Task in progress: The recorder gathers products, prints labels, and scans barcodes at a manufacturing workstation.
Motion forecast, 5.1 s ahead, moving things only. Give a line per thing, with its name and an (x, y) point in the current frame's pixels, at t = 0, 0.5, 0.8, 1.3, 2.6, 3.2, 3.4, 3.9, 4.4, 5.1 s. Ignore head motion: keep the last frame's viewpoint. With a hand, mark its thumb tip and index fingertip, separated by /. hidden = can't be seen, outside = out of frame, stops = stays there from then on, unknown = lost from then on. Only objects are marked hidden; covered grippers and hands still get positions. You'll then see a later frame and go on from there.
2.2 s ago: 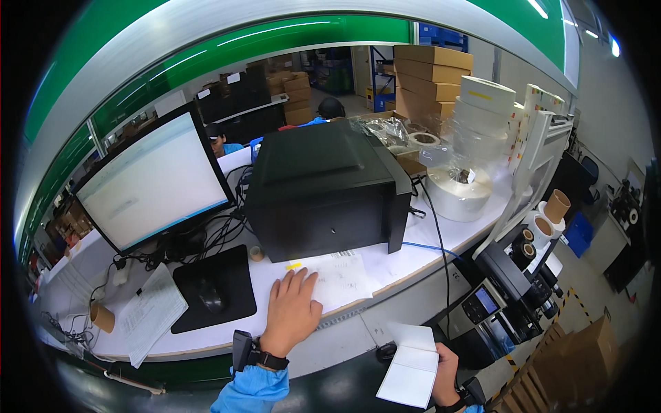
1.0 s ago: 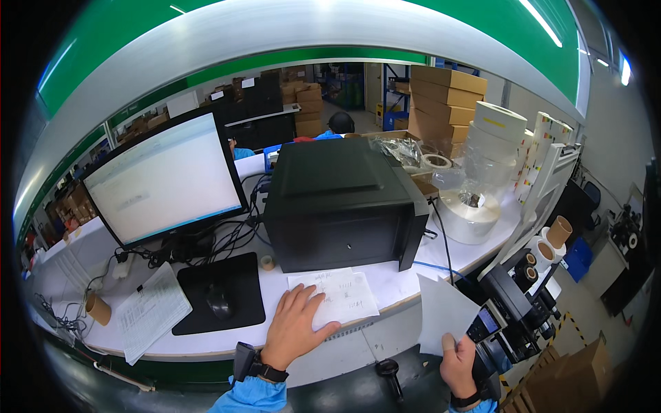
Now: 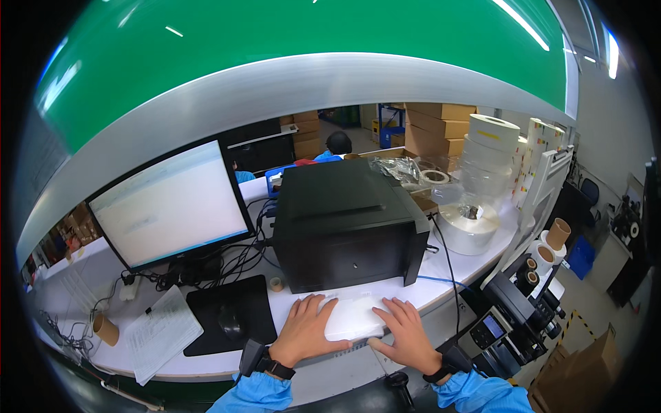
left hand: (348, 346)/(334, 300) (351, 347)/(339, 307) (348, 339)/(341, 312) (341, 332)/(338, 313) outside/(372, 412) outside outside (344, 406)/outside outside/(377, 404) (385, 405)/(369, 396)
right hand: (372, 342)/(377, 311) (376, 339)/(380, 311) (387, 340)/(402, 318) (372, 339)/(372, 328) outside outside outside outside outside (393, 412)/(382, 407)

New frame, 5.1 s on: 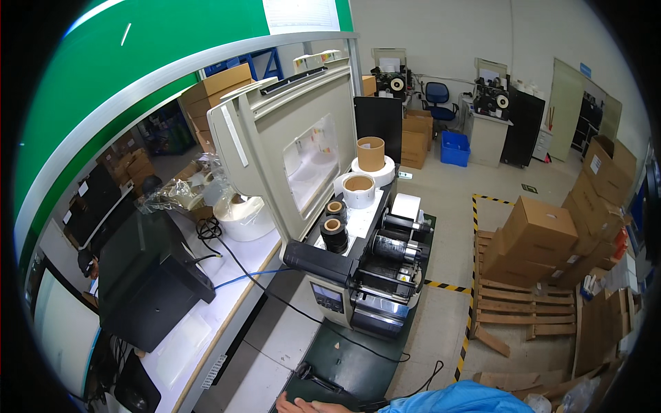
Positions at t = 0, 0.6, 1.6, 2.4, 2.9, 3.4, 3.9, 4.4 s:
left hand: (305, 402)/(288, 399) outside/(322, 407) (455, 395)/(444, 382) (457, 379)/(450, 369) (463, 371)/(457, 364) (472, 364)/(452, 347) (471, 362)/(457, 352) (459, 367)/(447, 364)
right hand: (310, 406)/(299, 406) (324, 411)/outside (426, 403)/(418, 402) (444, 376)/(432, 370) (449, 379)/(436, 372) (445, 372)/(438, 368) (450, 370)/(444, 372) (444, 372)/(428, 373)

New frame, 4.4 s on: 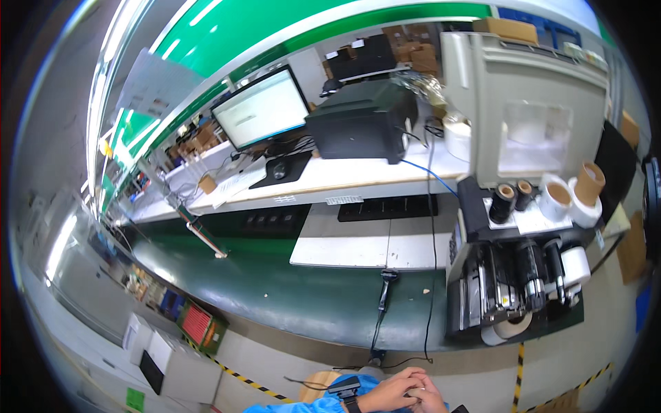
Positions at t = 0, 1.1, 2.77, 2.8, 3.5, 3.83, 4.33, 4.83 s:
left hand: (418, 401)/(423, 389) (300, 263)/(297, 261) (334, 315)/(335, 317) (342, 318)/(343, 320) outside unknown
right hand: (413, 389)/(412, 375) (347, 351)/(338, 355) (364, 354)/(361, 352) (373, 360)/(371, 358) outside outside (557, 396)/(552, 400) unknown

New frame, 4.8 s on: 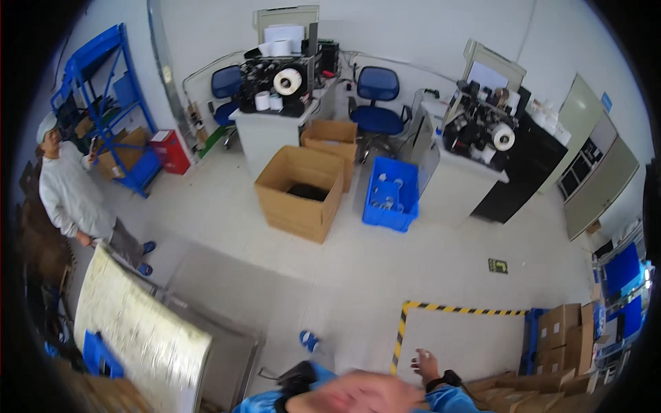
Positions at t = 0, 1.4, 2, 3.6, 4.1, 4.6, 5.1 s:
left hand: outside (322, 343)/(325, 346) outside/(381, 411) unknown
right hand: (421, 350)/(417, 352) (362, 271)/(366, 271) (301, 398)/(301, 392) unknown

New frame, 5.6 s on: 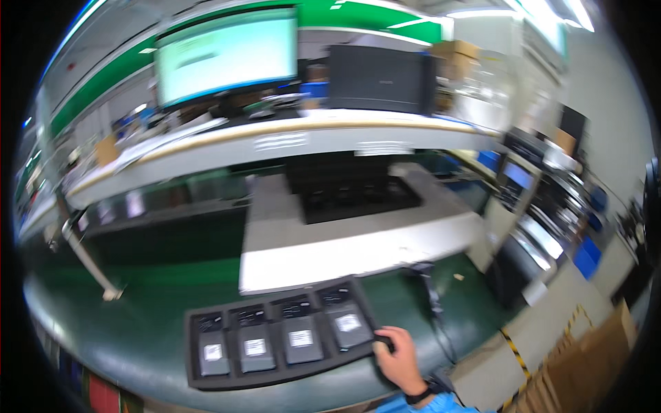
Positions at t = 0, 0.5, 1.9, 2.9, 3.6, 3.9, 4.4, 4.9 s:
black foam tray of four phones: (279, 336) (294, 361) (274, 338) (281, 335) (252, 299) (256, 299) (250, 301) (256, 310)
black handheld barcode scanner: (426, 281) (426, 281) (382, 328) (419, 305) stops
left hand: outside (300, 397)/(297, 394) (301, 314)/(302, 310) (296, 300)/(287, 298) (218, 322)/(211, 317) (251, 350)/(243, 344) (293, 338)/(288, 327) (296, 348)/(292, 338)
right hand: (379, 345)/(381, 333) (384, 349)/(390, 331) (380, 338)/(376, 338) (419, 317)/(426, 315) stops

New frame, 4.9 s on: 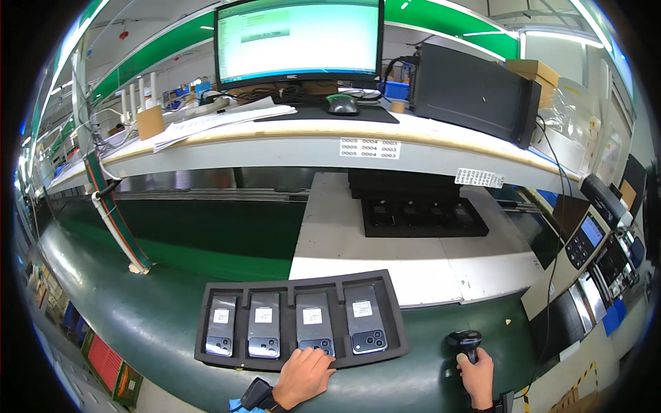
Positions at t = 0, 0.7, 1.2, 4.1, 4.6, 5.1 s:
black foam tray of four phones: (297, 321) (293, 326) (288, 331) stops
black handheld barcode scanner: (466, 344) (394, 338) (463, 335) (456, 336) stops
left hand: (333, 372)/(333, 362) (368, 303)/(367, 291) (388, 318)/(384, 295) (386, 306)/(381, 298) (386, 306)/(381, 296) (380, 303)/(376, 292)
right hand: (462, 358)/(465, 356) (385, 355)/(392, 353) (461, 348)/(465, 334) unknown

